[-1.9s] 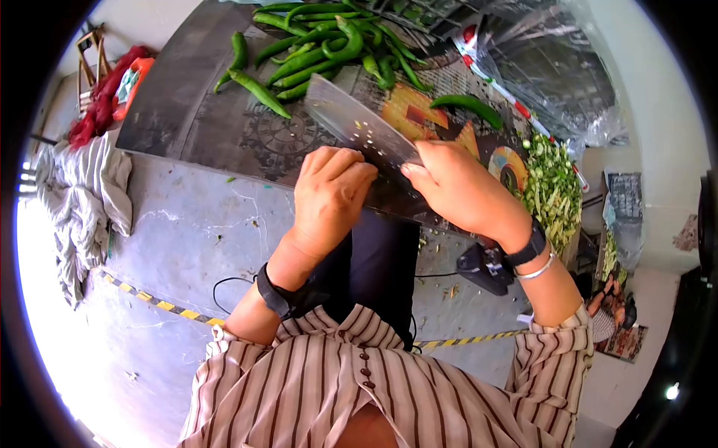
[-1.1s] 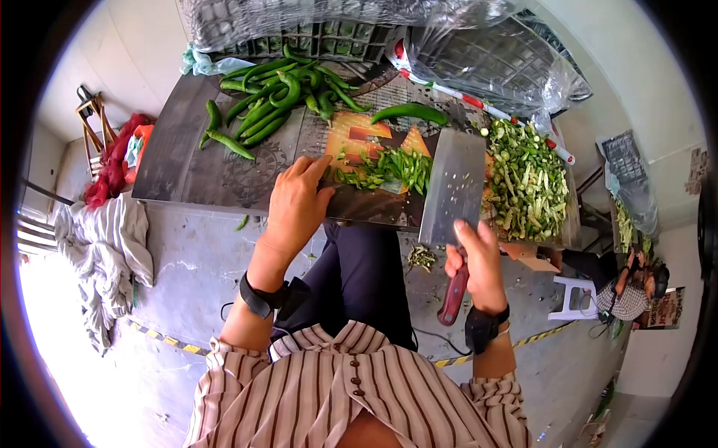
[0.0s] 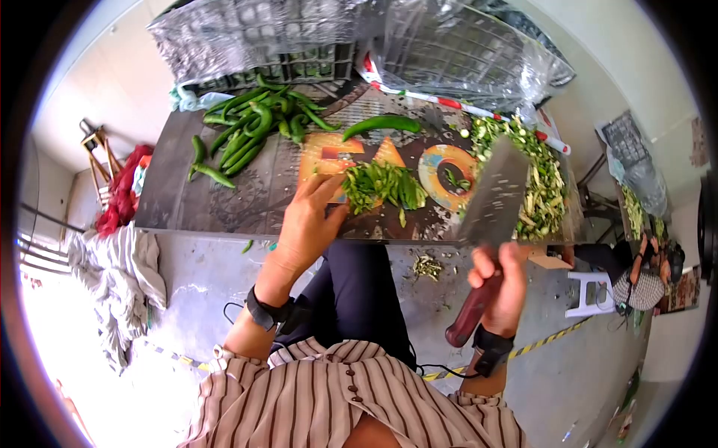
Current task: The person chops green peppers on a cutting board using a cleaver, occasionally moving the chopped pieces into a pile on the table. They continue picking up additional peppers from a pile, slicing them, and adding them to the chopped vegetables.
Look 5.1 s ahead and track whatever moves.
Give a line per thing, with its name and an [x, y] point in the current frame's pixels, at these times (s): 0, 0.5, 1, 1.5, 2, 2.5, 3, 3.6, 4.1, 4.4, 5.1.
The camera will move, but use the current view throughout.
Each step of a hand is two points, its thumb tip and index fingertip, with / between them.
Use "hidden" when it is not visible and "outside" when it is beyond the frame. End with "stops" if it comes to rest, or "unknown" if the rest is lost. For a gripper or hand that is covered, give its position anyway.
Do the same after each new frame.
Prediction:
cleaver with dark red handle: [494, 202] [525, 194] [489, 211] [478, 215] [461, 217] [453, 215] [417, 211] [386, 205] [384, 203] [383, 204] [391, 207]
large curved dark green pepper: [383, 122] [383, 122] [396, 123] [342, 121] [302, 176] [317, 177] [349, 179] [347, 182] [351, 180] [353, 179] [315, 177]
left hand: [341, 207]/[340, 174] [349, 158]/[358, 128] [380, 133]/[386, 116] [326, 138]/[331, 110] [291, 196]/[294, 162] [316, 194]/[316, 161] [350, 196]/[347, 164] [350, 196]/[346, 163] [355, 199]/[349, 164] [355, 198]/[348, 164] [316, 197]/[305, 162]
right hand: [495, 247]/[486, 249] [527, 246]/[516, 245] [471, 270]/[471, 270] [462, 271]/[461, 273] [454, 271]/[450, 273] [455, 272]/[450, 267] [428, 267]/[421, 264] [397, 260]/[392, 257] [392, 258]/[386, 256] [394, 258]/[386, 257] [410, 259]/[399, 257]

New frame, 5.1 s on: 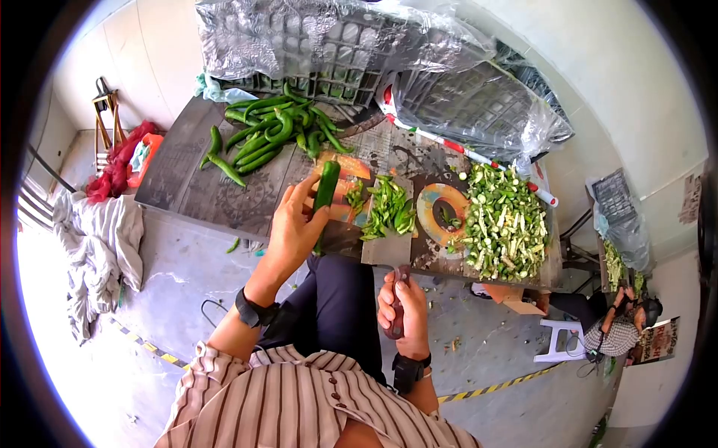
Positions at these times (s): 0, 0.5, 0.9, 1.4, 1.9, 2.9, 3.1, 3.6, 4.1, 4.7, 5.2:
cleaver with dark red handle: [389, 232] [448, 231] [558, 109] [466, 209] [397, 233] [396, 238] [437, 216] [480, 209] [464, 254] [436, 245] [485, 205]
bunch of sliced green pepper: [388, 207] [446, 217] [550, 58] hidden hidden hidden hidden hidden hidden hidden hidden
large curved dark green pepper: [325, 193] [322, 195] [317, 194] [307, 189] [327, 178] [316, 198] [316, 199] [333, 191] [428, 199] [434, 207] [369, 192]
small clump of green pepper slices: [356, 197] [356, 197] [356, 197] [356, 197] [356, 197] [392, 222] [433, 199] hidden hidden hidden hidden
left hand: [323, 211]/[318, 176] [317, 217]/[315, 183] [315, 216]/[312, 184] [313, 210]/[311, 181] [330, 199]/[331, 174] [314, 220]/[315, 192] [311, 222]/[315, 194] [325, 214]/[331, 185] [417, 211]/[428, 194] [422, 220]/[433, 200] [362, 213]/[366, 185]
right hand: [400, 282]/[389, 279] [456, 293]/[444, 288] [574, 168]/[562, 175] [479, 274]/[468, 272] [408, 291]/[401, 288] [408, 295]/[397, 292] [461, 273]/[447, 273] [489, 263]/[480, 261] [468, 306]/[461, 303] [443, 296]/[432, 292] [500, 269]/[484, 273]

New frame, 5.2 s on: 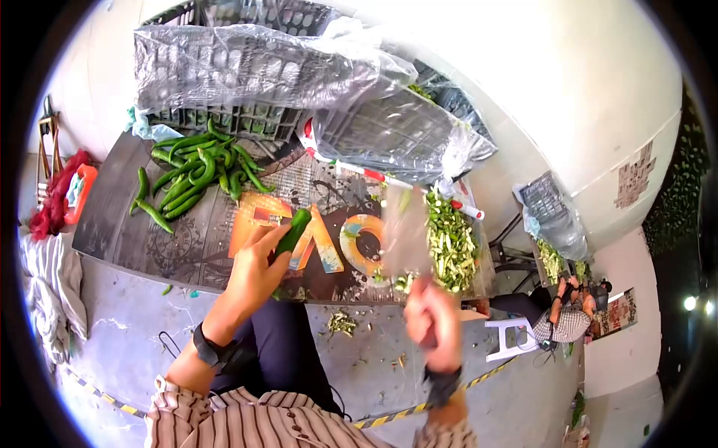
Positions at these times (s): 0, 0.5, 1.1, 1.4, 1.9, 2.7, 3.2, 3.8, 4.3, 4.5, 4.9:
cleaver with dark red handle: [406, 235] [427, 250] [376, 271] [318, 258] [311, 263] [310, 263] [310, 262] [387, 217] [288, 224] [284, 229] [281, 230]
large curved dark green pepper: [291, 235] [280, 236] [378, 224] stops
long slender green pepper: hidden hidden [173, 193] [173, 193] [173, 193] [185, 187] [193, 194] [259, 260] stops
left hand: [286, 255]/[288, 227] [274, 254]/[275, 225] [267, 268]/[264, 259] [198, 247]/[193, 250] [199, 247]/[195, 246] [179, 196]/[177, 179] [184, 215]/[188, 191] [257, 269]/[262, 252] stops
right hand: [428, 294]/[412, 299] [433, 303]/[425, 300] [388, 326]/[381, 321] [338, 312]/[330, 310] [323, 314]/[313, 316] [321, 316]/[314, 316] [322, 317]/[314, 315] [371, 279]/[370, 279] [310, 281]/[313, 282] [303, 284]/[307, 286] [300, 286]/[305, 288]

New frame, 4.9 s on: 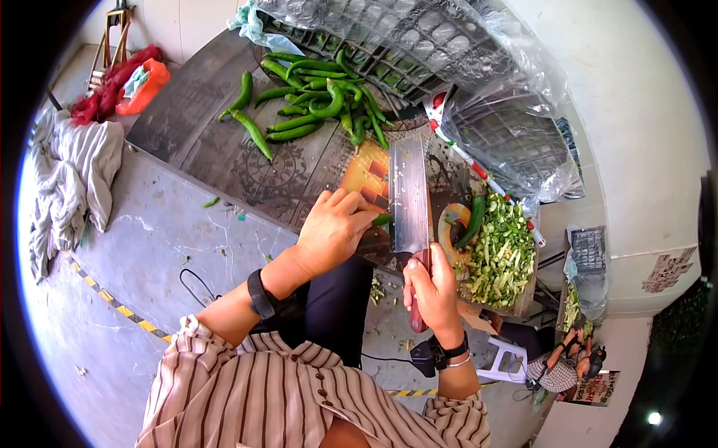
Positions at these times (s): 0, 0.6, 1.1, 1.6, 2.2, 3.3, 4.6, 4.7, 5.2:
cleaver with dark red handle: [409, 199] [409, 204] [408, 194] [410, 207] [412, 227] [482, 244] [409, 260] stops
right hand: [411, 261]/[412, 263] [409, 260]/[413, 262] [409, 251]/[414, 255] [412, 261]/[416, 265] [412, 281]/[417, 282] [474, 295]/[465, 298] [414, 301]/[400, 301] stops

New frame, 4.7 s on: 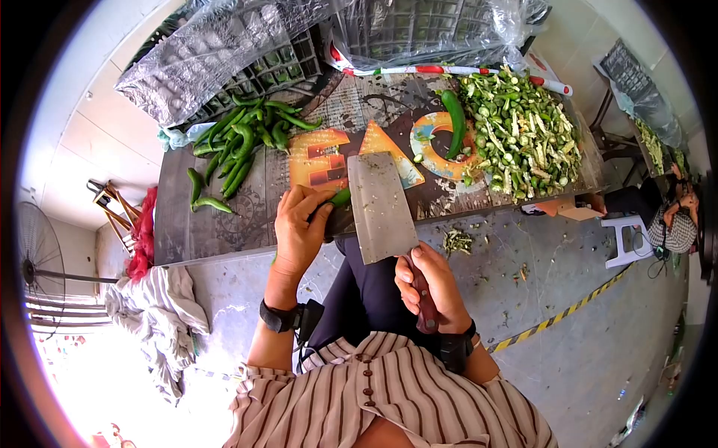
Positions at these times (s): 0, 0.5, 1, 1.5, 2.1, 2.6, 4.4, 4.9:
cleaver with dark red handle: [381, 211] [382, 211] [376, 212] [371, 212] [369, 214] [367, 215] hidden [345, 228]
long slender green pepper: [337, 198] [338, 199] [336, 201] [332, 200] [320, 207] stops
left hand: [328, 207]/[331, 194] [329, 208]/[331, 195] [329, 207]/[332, 196] [326, 209]/[326, 195] [300, 217]/[298, 212] stops
right hand: [415, 248]/[401, 256] [415, 248]/[400, 258] [410, 251]/[395, 261] [404, 252]/[391, 262] stops

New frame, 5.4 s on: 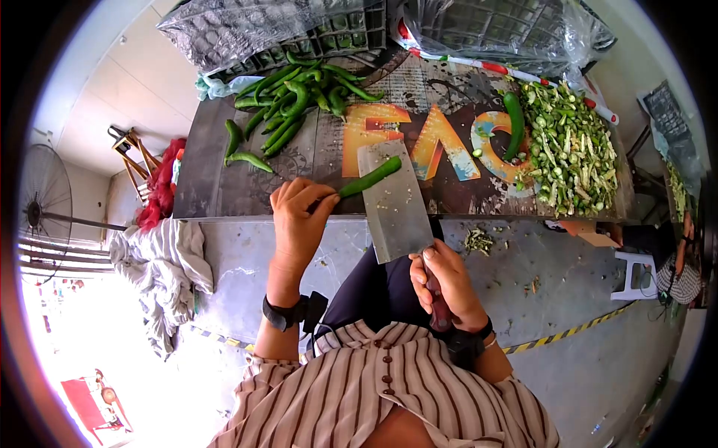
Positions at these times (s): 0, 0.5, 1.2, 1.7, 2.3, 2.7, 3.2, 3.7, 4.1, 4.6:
cleaver with dark red handle: [395, 205] [384, 211] [372, 214] [414, 196] [433, 190] stops
long slender green pepper: [365, 181] [365, 180] [365, 178] [368, 179] [367, 146] stops
left hand: [331, 198]/[328, 194] [333, 197]/[331, 194] [336, 194]/[336, 189] [341, 194]/[339, 184] [348, 164]/[345, 148] [321, 123]/[333, 103] [299, 118]/[298, 100] [255, 108]/[249, 94] [271, 96]/[271, 87] [272, 91]/[269, 85]
right hand: [427, 249]/[414, 260] [418, 254]/[405, 265] [408, 258]/[396, 268] [441, 247]/[427, 252] [461, 240]/[446, 244] stops

